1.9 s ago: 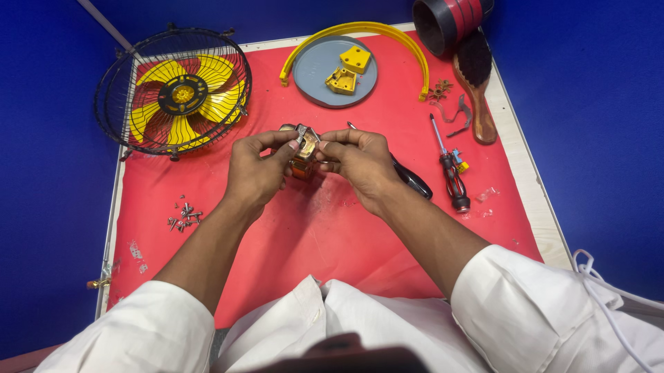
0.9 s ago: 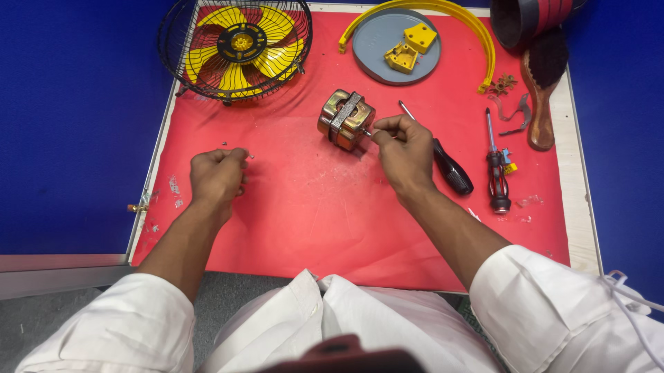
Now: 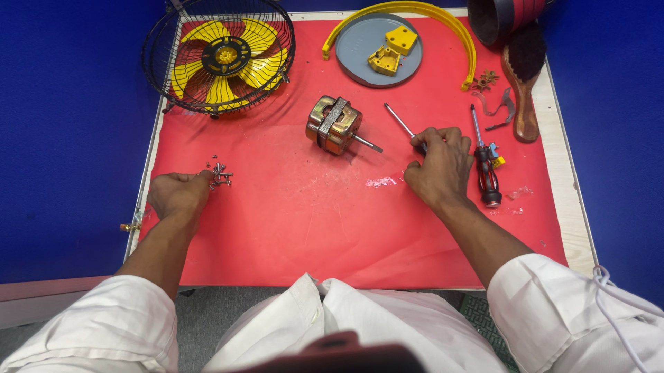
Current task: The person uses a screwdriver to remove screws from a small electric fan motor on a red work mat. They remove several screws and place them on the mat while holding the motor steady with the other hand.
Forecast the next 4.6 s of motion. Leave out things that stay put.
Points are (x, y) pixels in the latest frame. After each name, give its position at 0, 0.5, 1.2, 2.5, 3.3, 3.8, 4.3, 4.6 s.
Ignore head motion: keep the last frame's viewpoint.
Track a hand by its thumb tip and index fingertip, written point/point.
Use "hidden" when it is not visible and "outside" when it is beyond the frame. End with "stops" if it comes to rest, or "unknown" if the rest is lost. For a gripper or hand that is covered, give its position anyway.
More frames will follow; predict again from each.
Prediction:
brass-coloured fan motor: (333, 125) (333, 125) (331, 118) (336, 108) stops
black-handled screwdriver: (420, 146) (425, 147) (417, 140) (384, 150) (390, 157) stops
left hand: (211, 173)/(200, 187) (292, 133)/(263, 126) (334, 136)/(305, 116) (327, 120)/(310, 107) (325, 123)/(313, 111) stops
right hand: (417, 168)/(417, 145) (426, 170)/(437, 149) (419, 154)/(421, 148) (398, 173)/(398, 155) (404, 176)/(404, 165) (409, 172)/(403, 167) (416, 166)/(405, 175) (409, 168)/(397, 169)

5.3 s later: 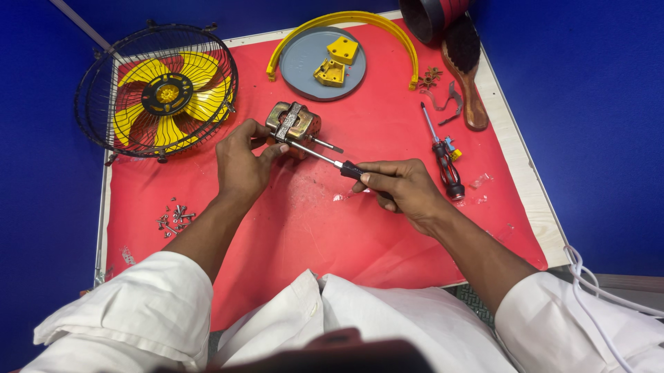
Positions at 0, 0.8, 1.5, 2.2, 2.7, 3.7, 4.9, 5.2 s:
black-handled screwdriver: (350, 169) (358, 161) (366, 155) stops
right hand: (366, 178)/(354, 171) (384, 172)/(384, 157) (403, 151)/(401, 153) (404, 163)/(407, 148) (402, 154)/(403, 145) (403, 147)/(396, 151) (399, 157)/(398, 144) (406, 143)/(396, 149)

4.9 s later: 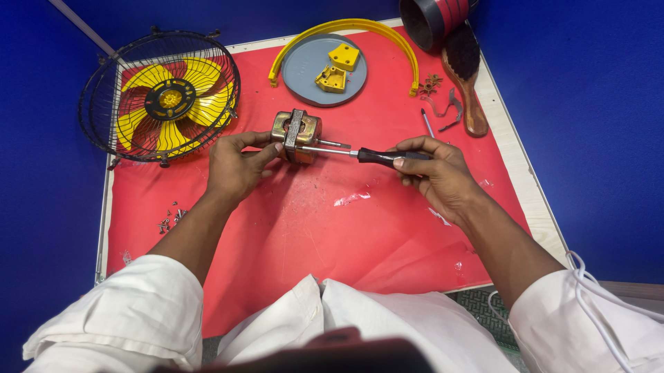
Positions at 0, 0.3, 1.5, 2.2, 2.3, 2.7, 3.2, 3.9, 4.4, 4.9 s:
right hand: (398, 161)/(397, 148) (405, 148)/(396, 153) (401, 157)/(397, 156) (410, 166)/(411, 146) (412, 160)/(401, 149) (403, 172)/(406, 147) (403, 161)/(405, 147) (403, 165)/(399, 153) (398, 163)/(395, 150) (397, 167)/(397, 147)

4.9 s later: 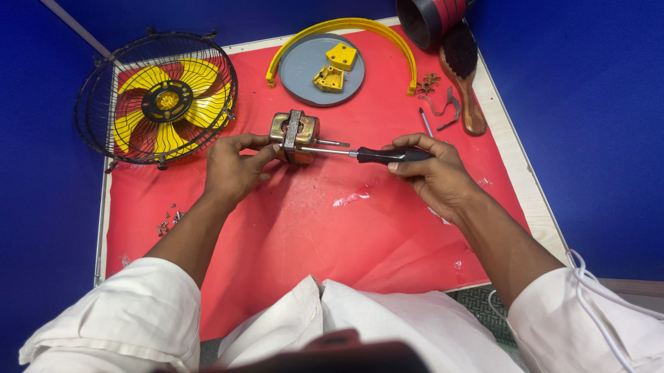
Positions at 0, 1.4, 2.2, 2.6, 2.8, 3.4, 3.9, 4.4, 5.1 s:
right hand: (395, 167)/(395, 146) (399, 160)/(399, 150) (406, 142)/(396, 151) (403, 149)/(395, 155) (404, 151)/(396, 157) (398, 158)/(398, 151) (404, 148)/(397, 150) (400, 151)/(394, 153) (407, 167)/(409, 140)

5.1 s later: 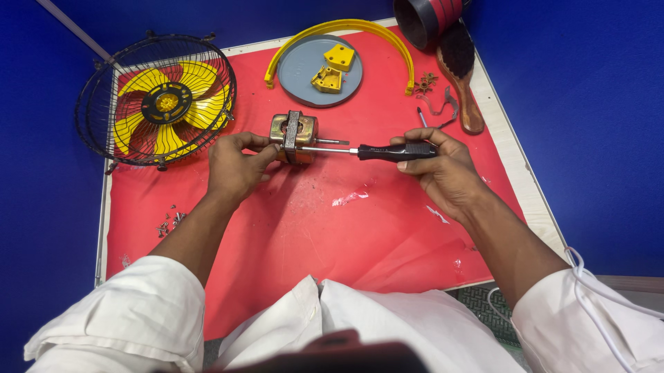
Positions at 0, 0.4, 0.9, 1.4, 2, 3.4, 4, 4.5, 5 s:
left hand: (274, 148)/(271, 145) (273, 148)/(271, 145) (274, 150)/(272, 147) (274, 150)/(272, 148) (274, 148)/(271, 147) (274, 149)/(271, 147) (273, 150)/(272, 149) (273, 152)/(252, 104) (277, 150)/(278, 121)
right hand: (408, 166)/(410, 139) (401, 157)/(397, 151) (405, 153)/(397, 149) (403, 159)/(395, 159) (405, 159)/(402, 154) (398, 155)/(392, 163) (402, 152)/(399, 148) (403, 144)/(400, 140) (405, 144)/(404, 136)

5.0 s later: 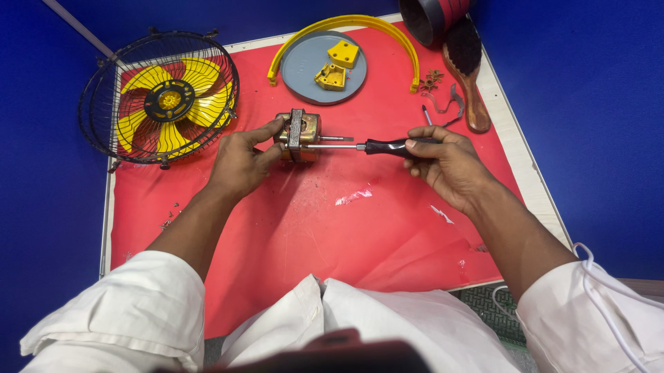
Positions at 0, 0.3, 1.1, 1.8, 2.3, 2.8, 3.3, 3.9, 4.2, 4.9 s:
right hand: (410, 142)/(409, 134) (416, 134)/(411, 138) (415, 152)/(412, 131) (408, 140)/(407, 142) (410, 137)/(403, 138) (416, 128)/(405, 133) (414, 130)/(408, 135) (417, 146)/(417, 126) (424, 125)/(410, 139) (416, 139)/(414, 130)

